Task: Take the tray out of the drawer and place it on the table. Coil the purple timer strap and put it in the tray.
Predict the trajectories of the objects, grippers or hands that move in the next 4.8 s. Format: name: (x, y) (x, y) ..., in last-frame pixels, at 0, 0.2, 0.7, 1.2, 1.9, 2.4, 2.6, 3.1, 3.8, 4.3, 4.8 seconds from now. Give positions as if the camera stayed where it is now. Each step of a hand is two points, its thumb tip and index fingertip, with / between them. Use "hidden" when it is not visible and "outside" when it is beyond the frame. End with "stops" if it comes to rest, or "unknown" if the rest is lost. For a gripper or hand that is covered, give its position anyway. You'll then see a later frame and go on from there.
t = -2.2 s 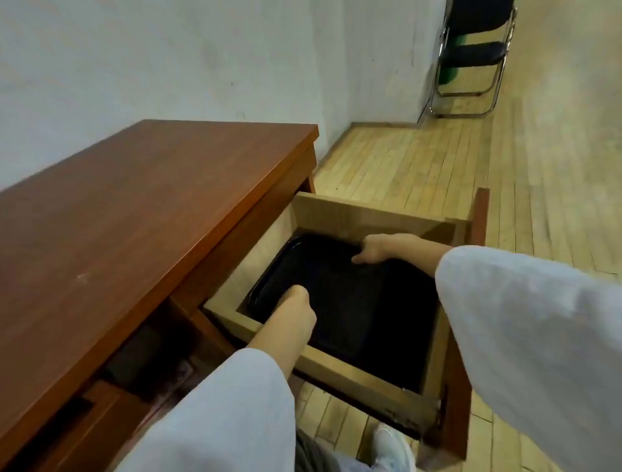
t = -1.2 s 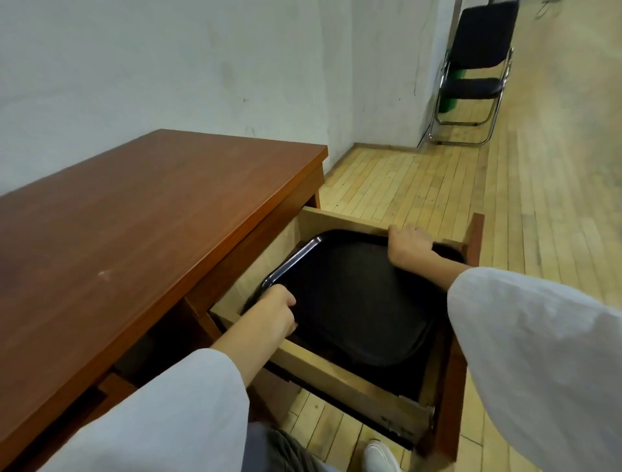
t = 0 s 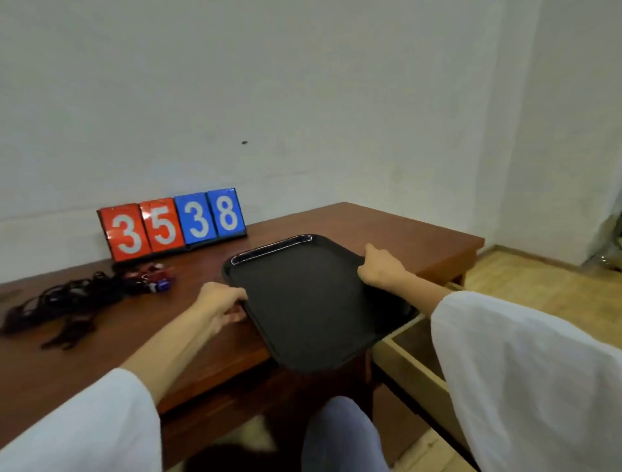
black plastic tray: (319, 299) (284, 292) (257, 276) (257, 269) stops
purple whistle with black strap: (163, 285) (163, 285) (163, 285) (163, 285) (161, 285) (159, 247) (184, 233) (217, 232) (220, 240) (220, 224) (195, 244)
left hand: (248, 301)/(245, 293) (222, 296)/(217, 291) (202, 272)/(200, 275) (187, 264)/(184, 264) (156, 283)/(161, 273) (154, 275)/(156, 267) (140, 275)/(142, 272) (115, 250)/(116, 249) (110, 212)/(117, 214) (144, 258)/(148, 254) (192, 249)/(199, 257)
right hand: (359, 265)/(362, 248) (323, 266)/(326, 253) (287, 257)/(292, 249) (216, 259)/(210, 252) (156, 290)/(165, 281) (165, 240)/(160, 244) (190, 222)/(176, 230) (202, 224)/(211, 231) (212, 236)/(224, 241) (220, 210)/(216, 218) (201, 235)/(192, 243)

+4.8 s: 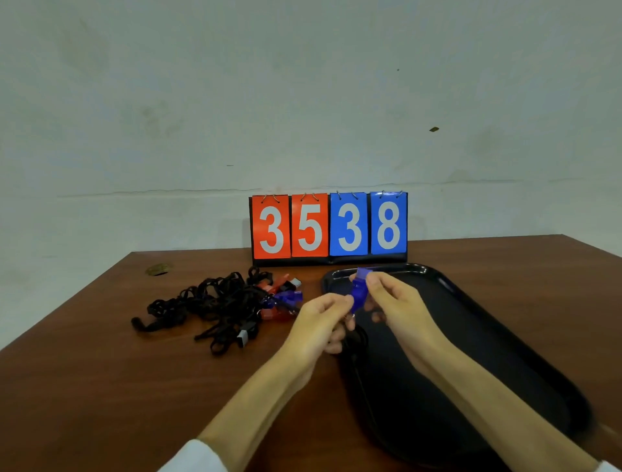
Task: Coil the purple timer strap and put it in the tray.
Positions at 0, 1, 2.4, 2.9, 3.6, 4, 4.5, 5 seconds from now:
purple whistle with black strap: (359, 290) (353, 310) (351, 310) (320, 336) (335, 286) (360, 276) (345, 320) (333, 304)
left hand: (351, 296)/(360, 311) (338, 301)/(343, 307) (353, 281)/(362, 300) (337, 282)/(325, 314) (333, 285)/(344, 306) (356, 299)/(357, 312) (348, 296)/(341, 304) (336, 282)/(336, 314)
right hand: (368, 275)/(351, 281) (358, 317)/(348, 296) (357, 323)/(354, 308) (334, 336)/(324, 322) (349, 301)/(344, 299) (371, 288)/(369, 280) (356, 322)/(346, 309) (347, 313)/(337, 309)

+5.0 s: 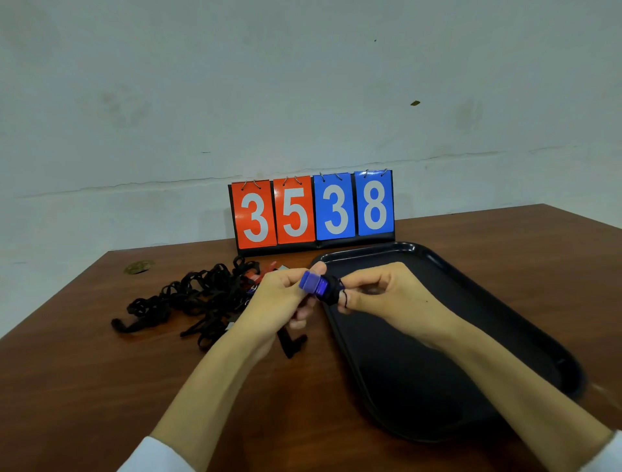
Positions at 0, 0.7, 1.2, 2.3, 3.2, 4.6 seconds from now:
purple whistle with black strap: (322, 287) (355, 251) (346, 285) (335, 261) (343, 279) (339, 298)
left hand: (323, 264)/(326, 297) (341, 286)/(349, 291) (350, 292)/(347, 298) (325, 273)/(337, 290) (336, 275)/(341, 264) (329, 287)/(334, 270)
right hand: (337, 296)/(326, 292) (368, 263)/(367, 251) (352, 289)/(349, 278) (349, 275)/(341, 265) (352, 294)/(354, 282) (344, 315)/(353, 315)

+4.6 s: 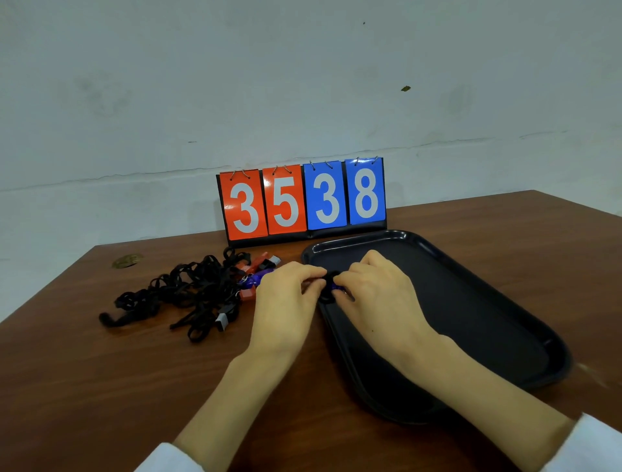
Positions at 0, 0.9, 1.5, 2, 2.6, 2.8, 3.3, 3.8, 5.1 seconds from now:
purple whistle with black strap: (329, 286) (326, 290) (325, 295) (322, 301) (313, 299) (310, 295) (326, 260) (329, 258) hidden
purple whistle with black strap: (256, 279) (256, 279) (256, 279) (256, 279) (256, 279) (256, 279) (256, 279) (256, 279) (274, 254)
left hand: (320, 275)/(325, 259) (317, 282)/(322, 282) (313, 279)/(307, 246) (313, 281)/(329, 275) (306, 270)/(315, 272) (309, 272)/(317, 277) (273, 261)/(279, 262) (236, 260)/(242, 258) (260, 276)/(251, 245)
right hand: (335, 304)/(344, 303) (321, 289)/(325, 293) (322, 291)/(323, 290) (324, 291)/(321, 283) (321, 300)/(315, 292) (324, 293)/(316, 280) (339, 261)/(339, 262) (340, 247)/(347, 267) (273, 249)/(268, 239)

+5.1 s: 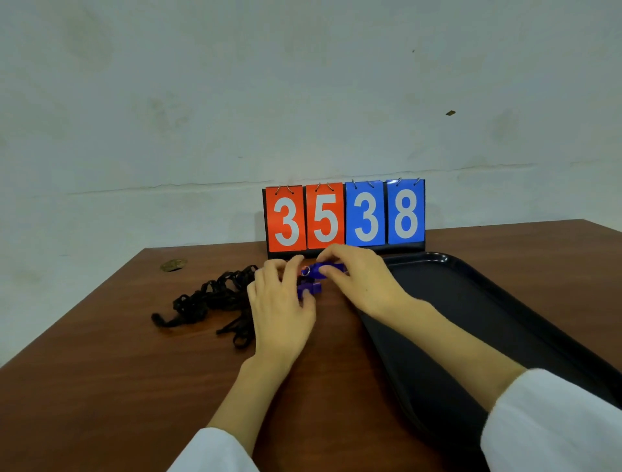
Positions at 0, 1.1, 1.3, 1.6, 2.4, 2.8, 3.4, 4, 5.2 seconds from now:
purple whistle with black strap: (326, 270) (443, 259) (469, 268) (468, 265) (391, 292) (397, 268) (401, 264) (386, 267) (397, 246)
left hand: (304, 290)/(297, 259) (266, 255)/(274, 253) (261, 280)/(259, 269) (244, 278)/(235, 269) (292, 257)/(295, 272) (336, 264)/(338, 267) (356, 291)/(378, 305) (375, 279)/(376, 293) (396, 312)/(380, 273)
right hand: (320, 265)/(315, 254) (447, 239)/(430, 254) (482, 248)/(452, 255) (445, 246)/(440, 257) (368, 295)/(371, 296) (376, 262)/(368, 253) (393, 253)/(380, 243) (376, 267)/(364, 260) (392, 259)/(383, 251)

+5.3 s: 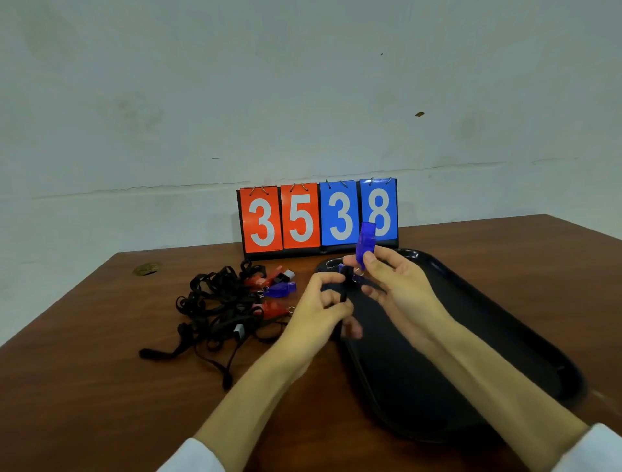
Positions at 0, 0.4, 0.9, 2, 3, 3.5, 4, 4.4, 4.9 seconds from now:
purple whistle with black strap: (365, 244) (354, 287) (323, 304) (324, 318) (353, 259) (340, 307) (324, 296) (338, 262) (362, 260)
left hand: (354, 305)/(349, 279) (337, 300)/(338, 304) (325, 291)/(335, 296) (335, 281)/(331, 288) (336, 283)/(341, 308) (344, 287)/(341, 303) (321, 274)/(318, 309) (333, 271)/(339, 291) (349, 283)/(353, 308)
right hand: (362, 255)/(355, 246) (357, 294)/(359, 282) (339, 313)/(332, 308) (339, 323)/(339, 319) (363, 271)/(365, 265) (345, 312)/(344, 306) (341, 306)/(339, 302) (353, 278)/(350, 271) (372, 269)/(376, 264)

